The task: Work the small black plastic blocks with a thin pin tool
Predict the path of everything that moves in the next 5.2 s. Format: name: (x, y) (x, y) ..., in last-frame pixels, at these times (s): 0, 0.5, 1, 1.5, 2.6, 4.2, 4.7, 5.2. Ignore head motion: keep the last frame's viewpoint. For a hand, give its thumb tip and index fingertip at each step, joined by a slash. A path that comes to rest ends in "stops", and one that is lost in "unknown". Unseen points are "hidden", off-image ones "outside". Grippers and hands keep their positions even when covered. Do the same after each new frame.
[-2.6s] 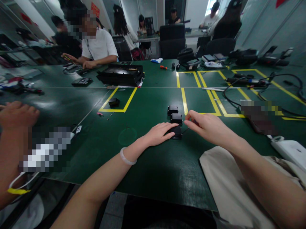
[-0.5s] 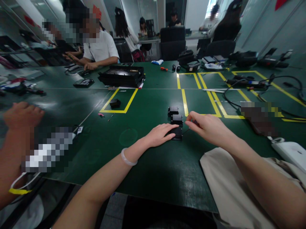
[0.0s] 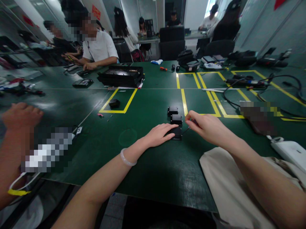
left hand: (175, 134)/(179, 126) (175, 134)/(179, 126) (175, 134)/(179, 126) (175, 134)/(179, 126) (203, 143)/(227, 177) unknown

